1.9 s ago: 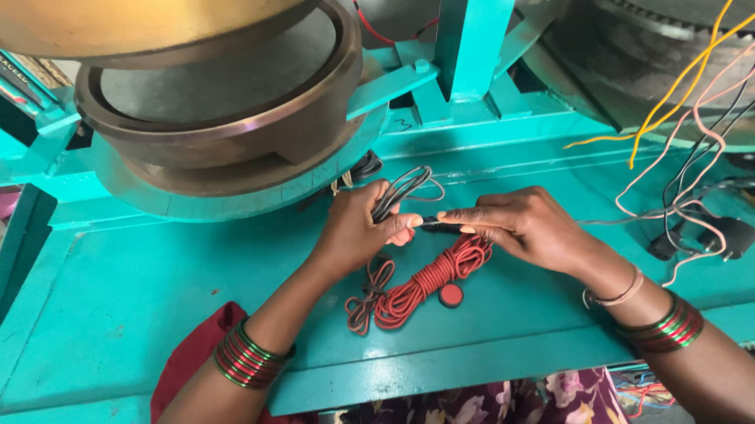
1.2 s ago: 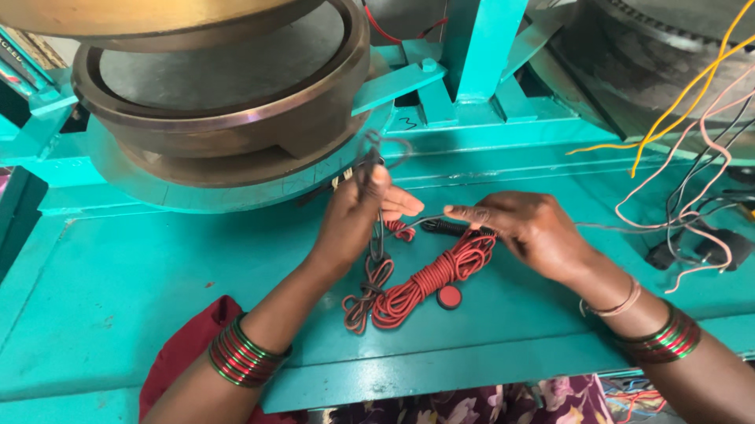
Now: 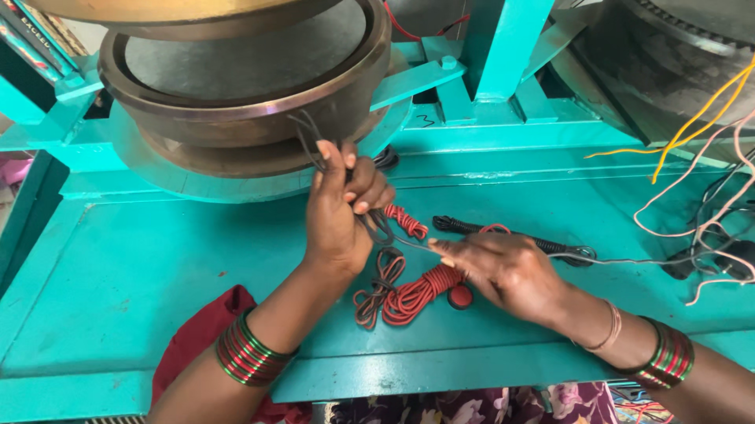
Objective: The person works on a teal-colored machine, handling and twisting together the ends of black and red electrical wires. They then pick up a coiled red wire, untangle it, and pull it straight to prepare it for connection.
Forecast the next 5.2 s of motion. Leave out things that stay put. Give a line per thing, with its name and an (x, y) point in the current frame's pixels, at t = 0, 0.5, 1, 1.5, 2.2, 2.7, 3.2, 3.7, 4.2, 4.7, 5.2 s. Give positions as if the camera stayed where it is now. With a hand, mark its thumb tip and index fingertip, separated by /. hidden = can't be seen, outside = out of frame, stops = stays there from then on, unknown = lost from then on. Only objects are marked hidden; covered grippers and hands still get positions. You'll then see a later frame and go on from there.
long dark grey wire: (377, 224) (396, 220) (445, 230) (449, 210) (437, 214) (421, 203) (413, 187) (424, 158) (463, 195) (427, 165) (465, 228)
left hand: (317, 142)/(351, 166) (359, 165)/(391, 182) (460, 245)/(463, 237) (452, 216)/(466, 190) (396, 193)/(401, 181) (387, 179)/(393, 177) (388, 165)/(380, 164) (384, 191)/(381, 174) (438, 236)/(428, 224) (382, 204)/(387, 171) (457, 238)/(460, 224)
right hand: (460, 268)/(435, 245) (451, 264)/(444, 240) (468, 254)/(465, 248) (507, 183)/(505, 172) (560, 146)/(568, 139) (527, 181)/(524, 167) (500, 277)/(503, 263) (637, 146)/(639, 160) (657, 116)/(647, 133) (573, 166)/(557, 176) (506, 227)/(497, 226)

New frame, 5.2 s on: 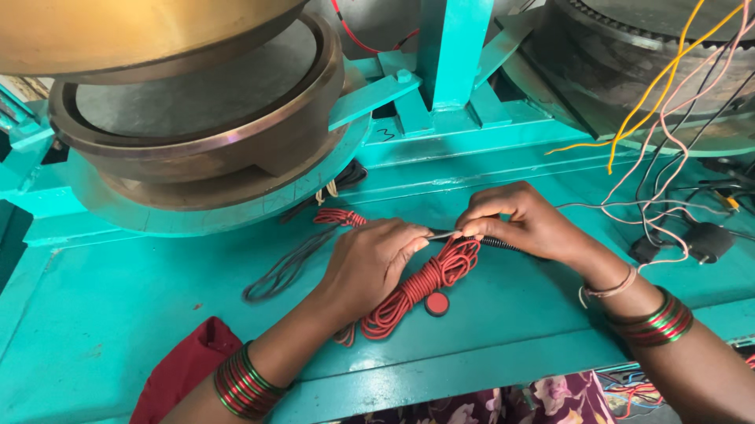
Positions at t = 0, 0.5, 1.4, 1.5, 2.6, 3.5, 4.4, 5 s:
long dark grey wire: (431, 237) (426, 234) (427, 239) (428, 236) (428, 234) (423, 213) (419, 219) (416, 219)
left hand: (423, 247)/(425, 233) (418, 244)/(414, 231) (419, 251)/(412, 239) (417, 248)/(412, 231) (412, 241)/(404, 237) (403, 225)/(390, 206) (395, 222)/(392, 217) (391, 222)/(390, 217)
right hand: (469, 231)/(461, 231) (458, 231)/(452, 227) (444, 237)/(446, 233) (446, 235)/(447, 230) (440, 249)/(446, 229) (460, 226)/(463, 214) (465, 226)/(451, 211) (461, 222)/(443, 210)

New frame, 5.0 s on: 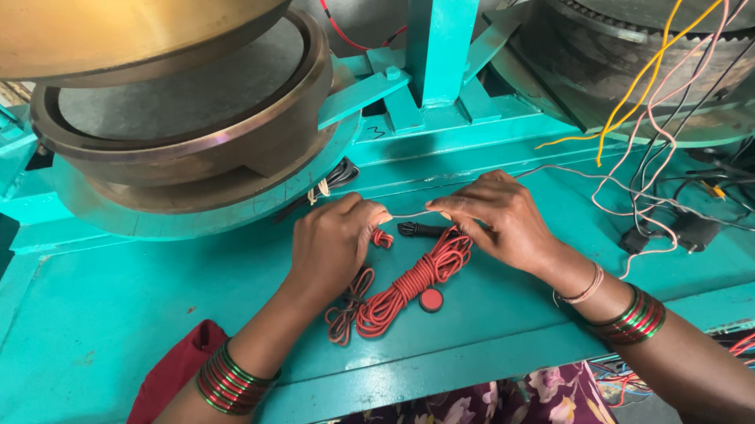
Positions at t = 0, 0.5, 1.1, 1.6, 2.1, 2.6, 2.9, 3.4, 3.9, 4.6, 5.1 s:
long dark grey wire: (406, 216) (407, 217) (404, 218) (411, 221) (416, 219) (420, 223) (411, 234) (419, 220) (422, 154) (417, 154) (425, 211)
left hand: (381, 220)/(380, 214) (379, 216)/(380, 212) (385, 217)/(385, 206) (393, 228)/(395, 216) (389, 233)/(398, 207) (413, 236)/(390, 231) (403, 237)/(371, 241) (404, 225)/(379, 233) (307, 161)/(292, 169) (304, 156)/(291, 165) (403, 225)/(386, 223)
right hand: (451, 218)/(433, 206) (466, 221)/(433, 212) (429, 236)/(424, 216) (462, 226)/(426, 210) (458, 219)/(434, 205) (443, 229)/(435, 214) (443, 242)/(427, 229) (445, 224)/(443, 208) (571, 143)/(548, 132) (511, 181)/(526, 166) (443, 246)/(452, 226)

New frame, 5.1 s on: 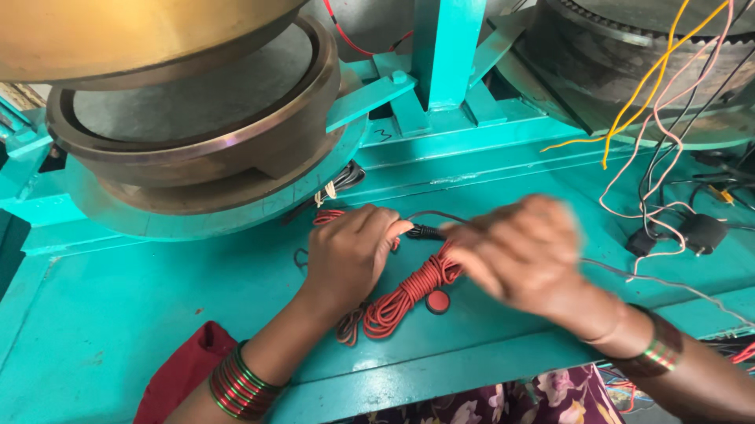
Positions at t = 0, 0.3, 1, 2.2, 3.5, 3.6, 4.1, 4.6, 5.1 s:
long dark grey wire: (431, 213) (421, 221) (425, 225) (428, 235) (414, 212) (417, 211) (382, 210) (329, 186) (266, 196)
left hand: (409, 227)/(392, 225) (417, 235)/(405, 223) (421, 244)/(425, 221) (421, 255)/(421, 235) (389, 236)/(399, 204) (388, 238)/(404, 205) (321, 193)/(366, 224) (140, 163)/(213, 204) (37, 145)/(128, 193)
right hand: (449, 248)/(458, 228) (443, 231)/(432, 206) (465, 236)/(439, 214) (444, 237)/(440, 225) (467, 229)/(437, 199) (469, 227)/(439, 199) (514, 177)/(482, 158) (478, 199)/(453, 184) (432, 251)/(411, 230)

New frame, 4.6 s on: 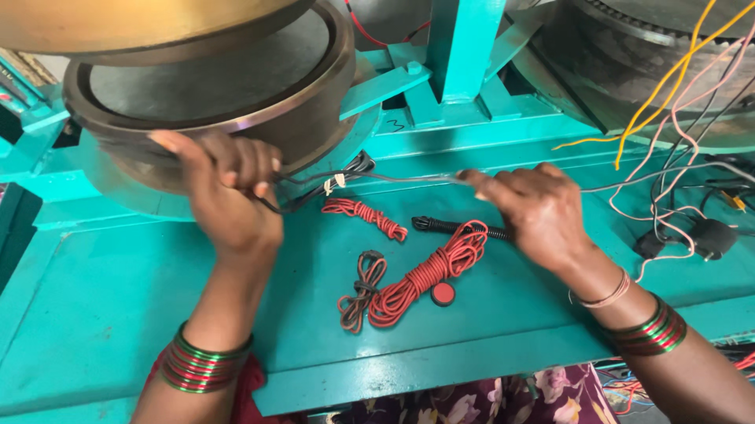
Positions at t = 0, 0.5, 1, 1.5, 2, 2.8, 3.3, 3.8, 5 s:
long dark grey wire: (342, 174) (279, 182) (326, 191) (288, 190) (319, 200) (337, 230) (349, 184) (350, 175) (376, 183)
left hand: (155, 142)/(225, 187) (53, 121)/(141, 173) (191, 141)/(251, 191) (133, 125)/(198, 173) (191, 141)/(243, 186) (246, 147)/(285, 201) (299, 153)/(354, 161) (353, 174)/(373, 158) (378, 187)/(391, 168)
right hand: (491, 193)/(466, 177) (442, 244)/(422, 222) (472, 206)/(455, 176) (470, 249)/(419, 225) (464, 236)/(436, 204) (447, 279)/(404, 260) (490, 219)/(448, 186) (507, 189)/(479, 158) (484, 203)/(463, 170)

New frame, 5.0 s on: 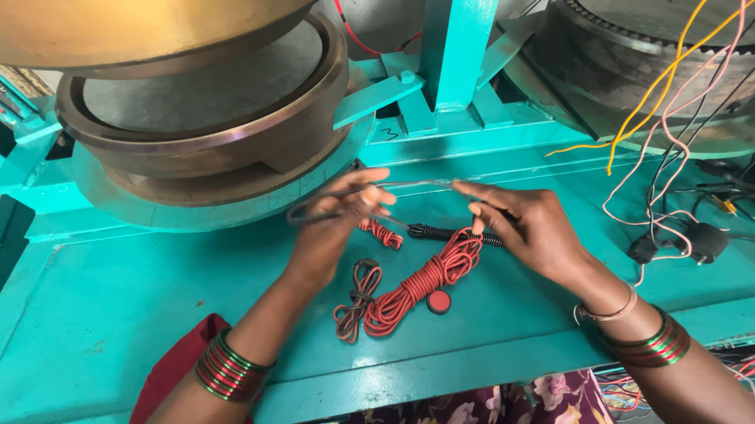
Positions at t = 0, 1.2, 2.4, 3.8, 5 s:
long dark grey wire: (372, 191) (426, 220) (425, 220) (415, 190) (414, 200)
left hand: (373, 195)/(386, 176) (405, 239)/(409, 220) (407, 232)/(412, 221) (382, 208)/(384, 197) (384, 212)/(390, 237)
right hand: (478, 210)/(456, 178) (494, 221)/(459, 201) (483, 231)/(447, 210) (509, 176)/(501, 162) (535, 171)/(509, 156)

